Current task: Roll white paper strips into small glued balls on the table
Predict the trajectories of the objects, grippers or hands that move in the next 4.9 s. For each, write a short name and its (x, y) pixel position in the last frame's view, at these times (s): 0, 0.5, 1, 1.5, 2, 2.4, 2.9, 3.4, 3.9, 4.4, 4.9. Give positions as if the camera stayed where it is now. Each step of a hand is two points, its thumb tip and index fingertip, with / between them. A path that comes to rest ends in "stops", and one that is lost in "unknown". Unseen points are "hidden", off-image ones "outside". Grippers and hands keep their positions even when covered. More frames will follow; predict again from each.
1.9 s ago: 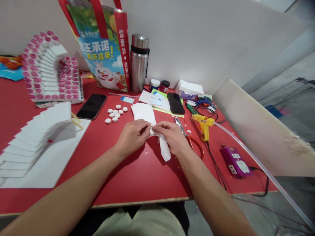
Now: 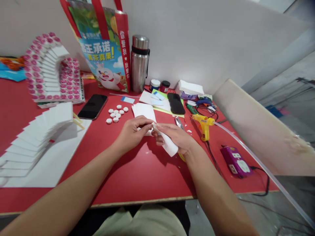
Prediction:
white paper strip: (166, 140) (155, 133) (160, 134) (159, 134) (158, 136) (160, 142) (161, 134) (153, 125) (155, 125) (154, 127) (156, 127)
left hand: (153, 125)/(155, 126) (151, 123)/(154, 123) (153, 125)/(160, 121) (154, 125)/(158, 124) (150, 122)/(156, 123) (152, 124)/(156, 124) (150, 122)/(153, 124) (150, 122)/(153, 124) (151, 126)/(159, 122) (155, 129)/(155, 127) (155, 125)/(154, 125)

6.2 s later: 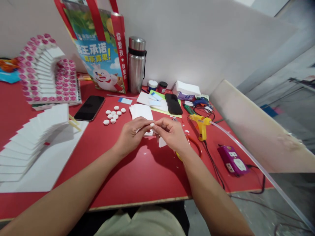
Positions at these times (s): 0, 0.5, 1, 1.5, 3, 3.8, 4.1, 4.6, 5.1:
white paper strip: (154, 127) (151, 125) (152, 126) (158, 131) (156, 131) (156, 125) (156, 127) (158, 131) (158, 130)
left hand: (152, 126)/(157, 125) (151, 124)/(151, 124) (150, 127)/(154, 127) (151, 125)/(154, 123) (153, 130)/(154, 130) (151, 127)/(157, 123) stops
right hand: (151, 125)/(153, 128) (153, 126)/(152, 132) (152, 125)/(154, 132) (156, 118)/(153, 128) (149, 129)/(154, 132) (153, 125)/(153, 131) (153, 126)/(153, 132) (160, 114)/(149, 122) (155, 121)/(150, 127)

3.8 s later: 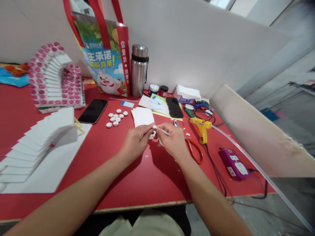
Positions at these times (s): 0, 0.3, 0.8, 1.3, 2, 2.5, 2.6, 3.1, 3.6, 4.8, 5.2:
white paper strip: (157, 128) (157, 131) (159, 135) (159, 134) (153, 124) (155, 128) (154, 128) (158, 131) (154, 126) stops
right hand: (154, 129)/(154, 135) (155, 130)/(154, 135) (162, 118)/(150, 126) (156, 125)/(152, 130) (153, 128)/(150, 135) (155, 129)/(153, 136) (155, 129)/(153, 136) (159, 122)/(153, 125) (155, 126)/(157, 129) (156, 130)/(155, 133) (156, 130)/(156, 132)

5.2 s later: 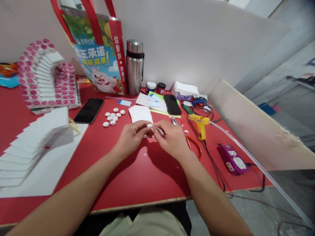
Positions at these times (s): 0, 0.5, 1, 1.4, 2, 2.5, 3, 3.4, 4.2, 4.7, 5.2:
right hand: (154, 128)/(154, 129) (159, 121)/(149, 118) (151, 129)/(148, 117) (149, 130)/(152, 115) (154, 124)/(150, 127) (153, 126)/(150, 129) (153, 126)/(152, 130) (153, 128)/(150, 133) (151, 128)/(150, 131) (158, 119)/(149, 126) (154, 124)/(151, 128)

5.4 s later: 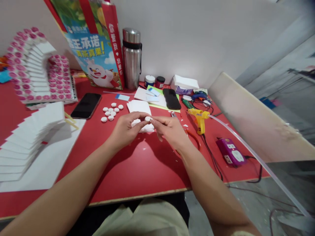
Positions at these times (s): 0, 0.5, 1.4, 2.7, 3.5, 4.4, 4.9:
white paper strip: (149, 119) (149, 118) (142, 124) (150, 119) (149, 122) (149, 120) (148, 119)
left hand: (149, 120)/(151, 119) (151, 121)/(150, 118) (145, 123)/(145, 125) (150, 121)/(154, 116) (153, 124)/(152, 120) (150, 121)/(152, 119) (152, 121)/(150, 118)
right hand: (150, 120)/(146, 122) (153, 121)/(153, 125) (146, 128)/(145, 130) (153, 121)/(152, 126) (152, 124)/(152, 131) (151, 121)/(153, 122) (153, 122)/(152, 124)

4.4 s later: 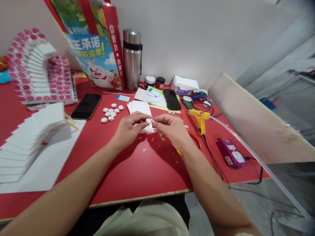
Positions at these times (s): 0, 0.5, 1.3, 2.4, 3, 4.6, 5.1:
white paper strip: (149, 121) (149, 120) (148, 122) (151, 122) (151, 120) (144, 117) (145, 118)
yellow hot glue gun: (199, 118) (199, 118) (199, 118) (199, 118) (199, 118) (169, 122) (169, 122)
left hand: (150, 122)/(153, 119) (153, 122)/(150, 118) (152, 125)/(149, 119) (152, 122)/(151, 123) (152, 122)/(150, 123) (144, 116)/(141, 116) (145, 117)/(142, 117)
right hand: (151, 122)/(154, 122) (154, 123)/(152, 125) (152, 122)/(149, 126) (152, 118)/(154, 122) (163, 114)/(162, 125) (164, 128)/(168, 137) (163, 127)/(168, 138)

